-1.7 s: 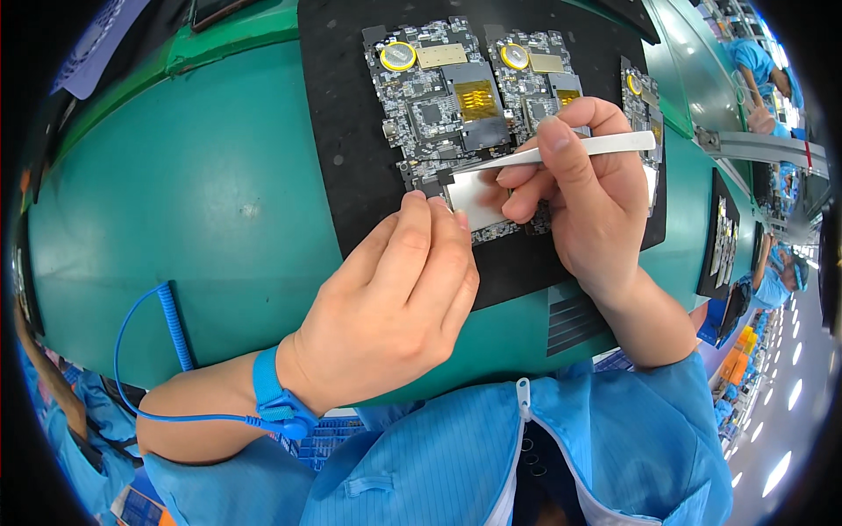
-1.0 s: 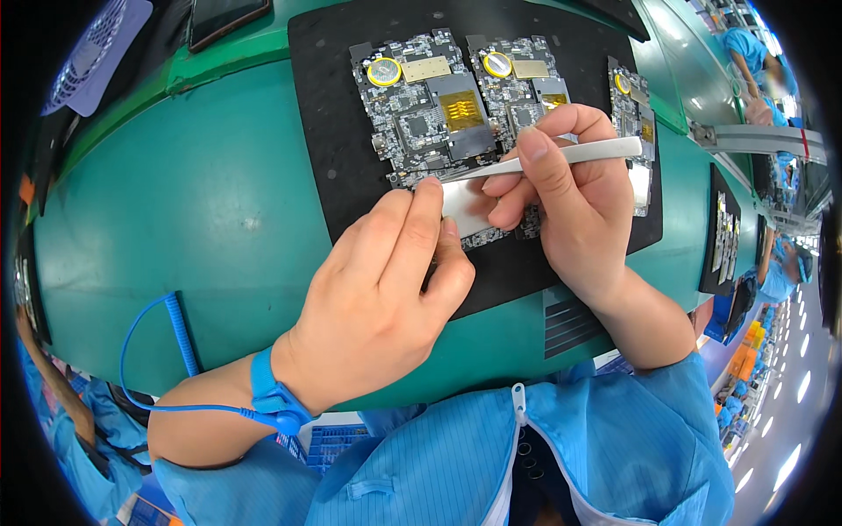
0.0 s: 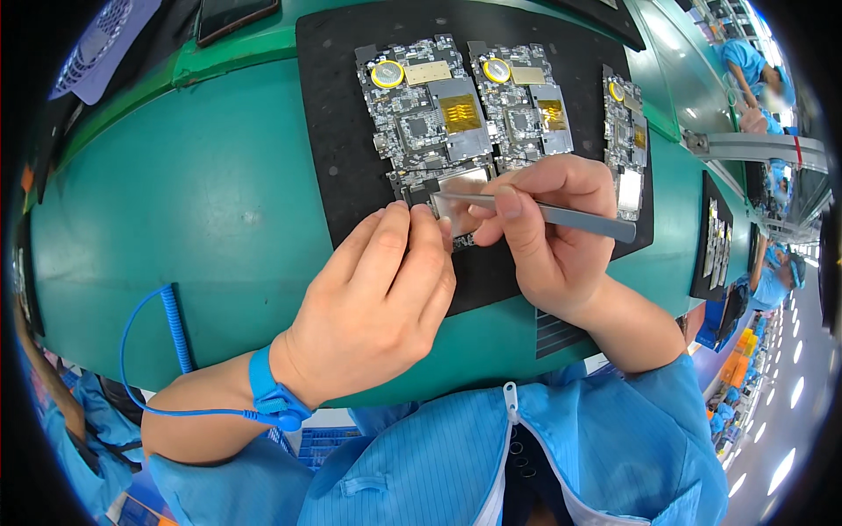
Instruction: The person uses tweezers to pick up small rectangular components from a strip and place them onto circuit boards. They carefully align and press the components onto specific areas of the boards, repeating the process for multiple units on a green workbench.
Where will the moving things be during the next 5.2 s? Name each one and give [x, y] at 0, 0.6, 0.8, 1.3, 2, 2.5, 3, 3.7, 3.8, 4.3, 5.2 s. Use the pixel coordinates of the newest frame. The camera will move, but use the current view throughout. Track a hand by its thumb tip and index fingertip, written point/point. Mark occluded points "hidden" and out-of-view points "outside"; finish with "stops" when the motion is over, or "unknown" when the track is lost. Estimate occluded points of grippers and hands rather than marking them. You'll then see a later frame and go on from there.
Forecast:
metal tweezers: [539, 212] [653, 156] [654, 177] [707, 223] [747, 270] [668, 299] [632, 277] [669, 232] [672, 197] [649, 153] [651, 154]
black tray of circuit boards: [474, 153] [496, 141] [532, 166] [705, 244] [716, 247] stops
black tray of circuit boards: hidden outside outside outside outside [482, 145] [469, 156] stops
small black adhesive pad: hidden hidden hidden hidden hidden hidden [561, 285] [610, 235] [615, 194] [589, 159] [598, 159]
left hand: [420, 272]/[437, 230] [251, 187]/[262, 165] [323, 148]/[319, 148] [708, 241]/[701, 237] outside [469, 302]/[498, 272] [524, 328]/[555, 301] [540, 327]/[569, 304] [558, 307]/[590, 280] [571, 232]/[600, 193] [575, 227]/[603, 191]
right hand: [505, 197]/[522, 172] [637, 167]/[619, 163] [647, 199]/[637, 180] [725, 283]/[726, 286] [745, 256]/[749, 250] [703, 265]/[659, 290] [622, 269]/[616, 270] [681, 219]/[668, 206] [683, 184]/[669, 172] [657, 134]/[644, 130] [655, 137]/[644, 130]

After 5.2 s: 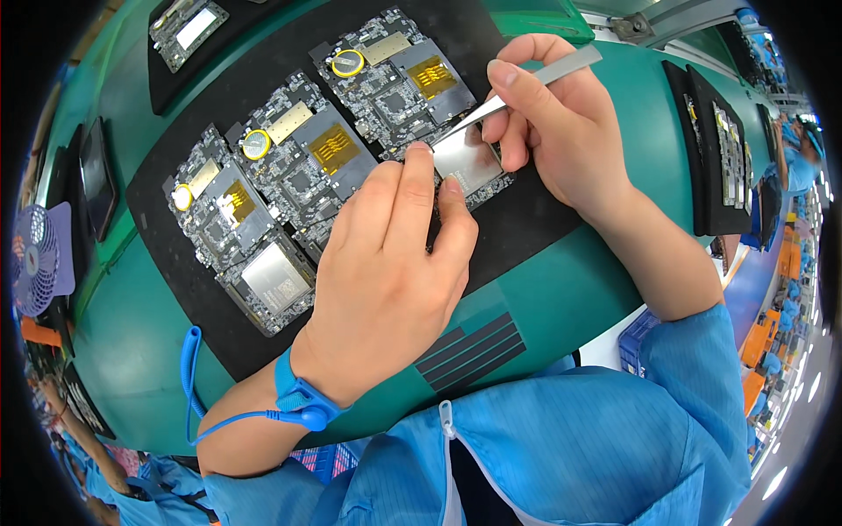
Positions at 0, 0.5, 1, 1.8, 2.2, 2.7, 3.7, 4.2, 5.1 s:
metal tweezers: [520, 92] [533, 127] [538, 176] [643, 209] [574, 293] [551, 292] [436, 168] [435, 165] [443, 232]
small black adhesive pad: hidden hidden hidden [457, 332] [457, 332] [457, 332] [329, 237] [331, 233] [335, 231]
left hand: [443, 244]/[454, 189] [442, 257]/[452, 203] [442, 250]/[450, 201] [457, 263]/[451, 212] [439, 376]/[449, 356] [438, 379]/[444, 360] [352, 306]/[354, 262] [351, 304]/[354, 262] [361, 304]/[357, 265]
right hand: [504, 65]/[498, 61] [512, 118]/[523, 85] [494, 158]/[513, 129] [669, 201]/[657, 178] [566, 285]/[570, 259] [532, 295]/[542, 270] [416, 138]/[423, 124] [416, 140]/[421, 122] [392, 240]/[405, 210]

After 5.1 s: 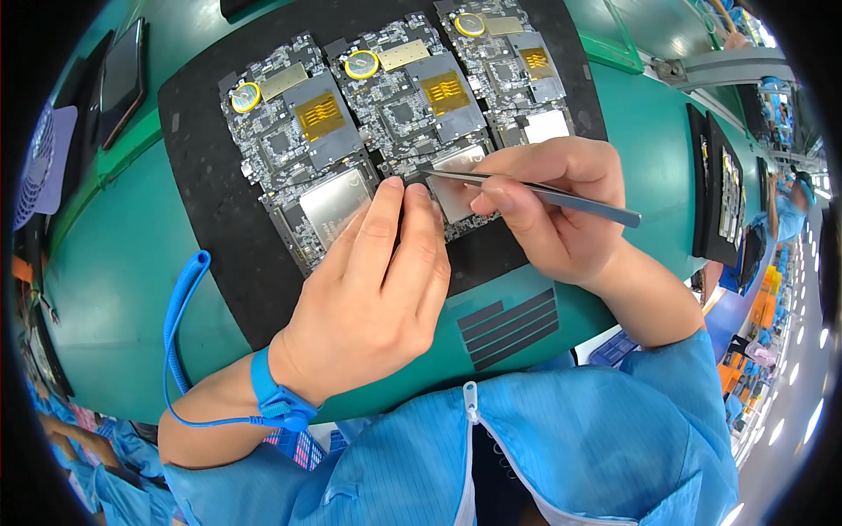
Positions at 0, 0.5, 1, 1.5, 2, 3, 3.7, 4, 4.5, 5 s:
metal tweezers: [533, 192] [571, 182] [585, 287] [578, 291] [474, 135] [413, 156] [421, 162] [419, 155] [415, 155] [414, 146]
small black adhesive pad: hidden hidden [490, 301] [492, 301] [349, 190] [313, 198] [314, 195] [315, 194] [311, 197] [308, 197]
left hand: [412, 260]/[424, 216] [415, 254]/[428, 218] [440, 360]/[464, 338] [452, 356]/[464, 339] [320, 278]/[319, 244] [329, 282]/[321, 246] [329, 280]/[322, 240] [326, 281]/[324, 240] [317, 278]/[319, 237] [318, 276]/[321, 241]
right hand: [477, 193]/[502, 165] [522, 173]/[552, 144] [568, 286]/[579, 267] [570, 282]/[580, 267] [477, 105]/[471, 93] [391, 143]/[410, 115] [390, 151]/[413, 124] [402, 142]/[424, 110] [390, 148]/[409, 116] [401, 130]/[418, 104]

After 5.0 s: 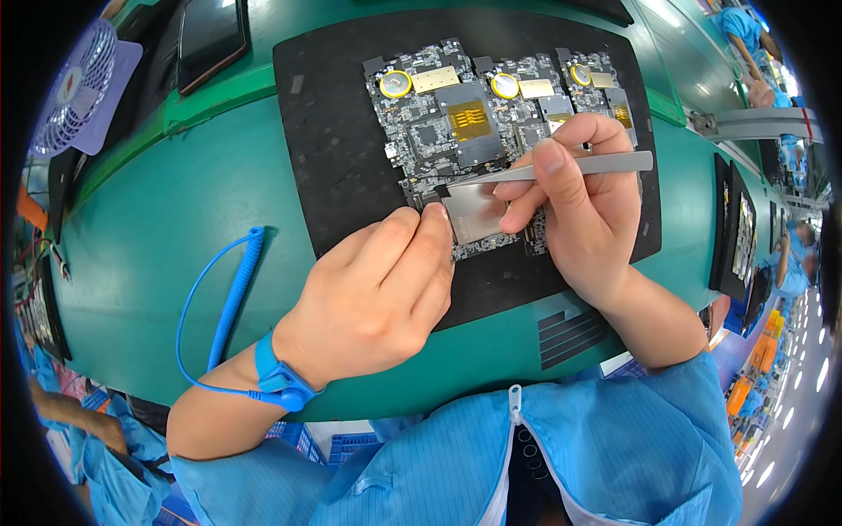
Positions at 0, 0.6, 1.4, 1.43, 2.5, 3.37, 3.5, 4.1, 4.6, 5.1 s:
metal tweezers: [553, 168] [546, 166] [565, 181] [565, 185] [627, 182] [702, 194] hidden hidden hidden [742, 278]
black tray of circuit boards: [471, 167] [471, 167] [471, 167] [471, 167] [471, 167] [532, 172] [641, 200] [699, 209] [701, 209] [746, 234]
stacked black trays of circuit boards: hidden hidden hidden hidden hidden outside outside outside outside [471, 99]
left hand: [421, 268]/[440, 234] [421, 270]/[440, 236] [431, 279]/[447, 241] [432, 280]/[449, 240] [434, 271]/[446, 244] [368, 218]/[314, 272] [638, 243]/[606, 269] [723, 232]/[711, 207] outside [386, 264]/[420, 231]
right hand: [551, 154]/[555, 136] [549, 140]/[546, 130] [550, 169]/[569, 143] [552, 173]/[572, 147] [648, 158]/[647, 132] [689, 217]/[683, 195] [728, 251]/[727, 234] [740, 262]/[736, 264] [752, 233]/[756, 235] [737, 258]/[726, 242]

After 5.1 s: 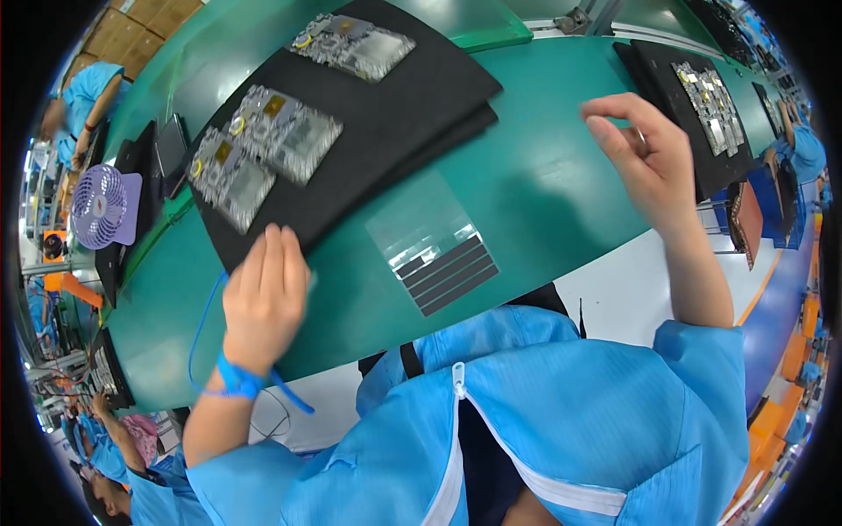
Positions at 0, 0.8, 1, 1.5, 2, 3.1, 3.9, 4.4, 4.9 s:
metal tweezers: [641, 135] [491, 224] [485, 221] [484, 218] [429, 22] [427, 59] [430, 60] [430, 61] [435, 70]
stacked black trays of circuit boards: [335, 131] [361, 167] stops
small black adhesive pad: hidden [431, 264] [431, 264] [430, 264] [376, 56] [382, 113] [383, 112] [380, 114] [374, 109]
left hand: [287, 250]/[287, 224] [420, 308]/[425, 278] [421, 307]/[428, 278] [421, 306]/[428, 278] [406, 154]/[400, 120] [407, 169]/[402, 140] [399, 176]/[404, 143] [398, 182]/[403, 144] [403, 180]/[401, 136]
right hand: [607, 116]/[596, 111] [462, 226]/[481, 226] [461, 224]/[478, 224] [467, 217]/[476, 212] [431, 7]/[430, 15] [416, 44]/[423, 41] [417, 49]/[422, 43] [415, 51]/[423, 44] [416, 64]/[430, 46]

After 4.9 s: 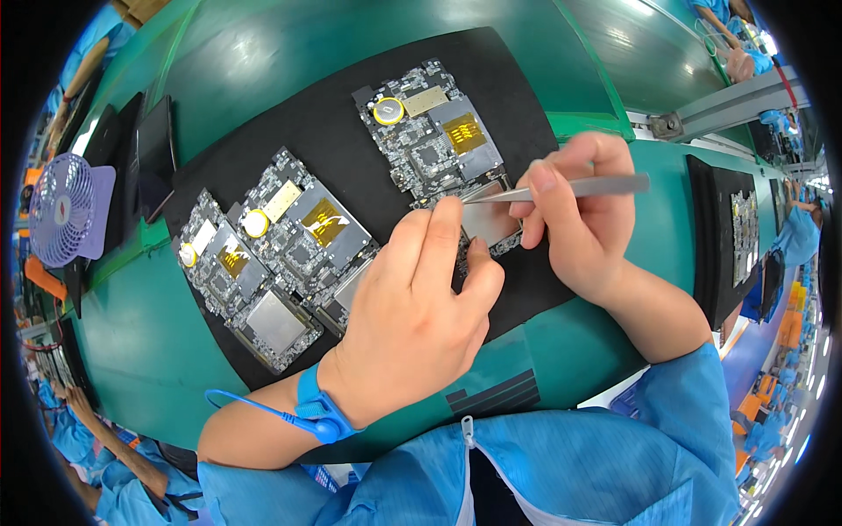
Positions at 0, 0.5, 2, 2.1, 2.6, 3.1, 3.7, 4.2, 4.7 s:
metal tweezers: [559, 191] [556, 219] [541, 371] [542, 372] [550, 357] [423, 214] [419, 220] [424, 227] [435, 294]
small black adhesive pad: hidden hidden [462, 385] [462, 385] [475, 375] [363, 281] stops
left hand: [463, 298]/[479, 249] [466, 301]/[481, 245] [452, 422]/[453, 403] [453, 422]/[454, 404] [449, 425]/[451, 408] [376, 348]/[365, 324] [381, 347]/[371, 324] [376, 345]/[368, 324] [382, 344]/[365, 317]
right hand: [537, 172]/[559, 149] [529, 211]/[545, 210] [522, 377]/[537, 357] [522, 375]/[537, 355] [555, 343]/[563, 320] [396, 201]/[404, 168] [391, 212]/[402, 175] [394, 228]/[409, 186] [399, 302]/[411, 280]

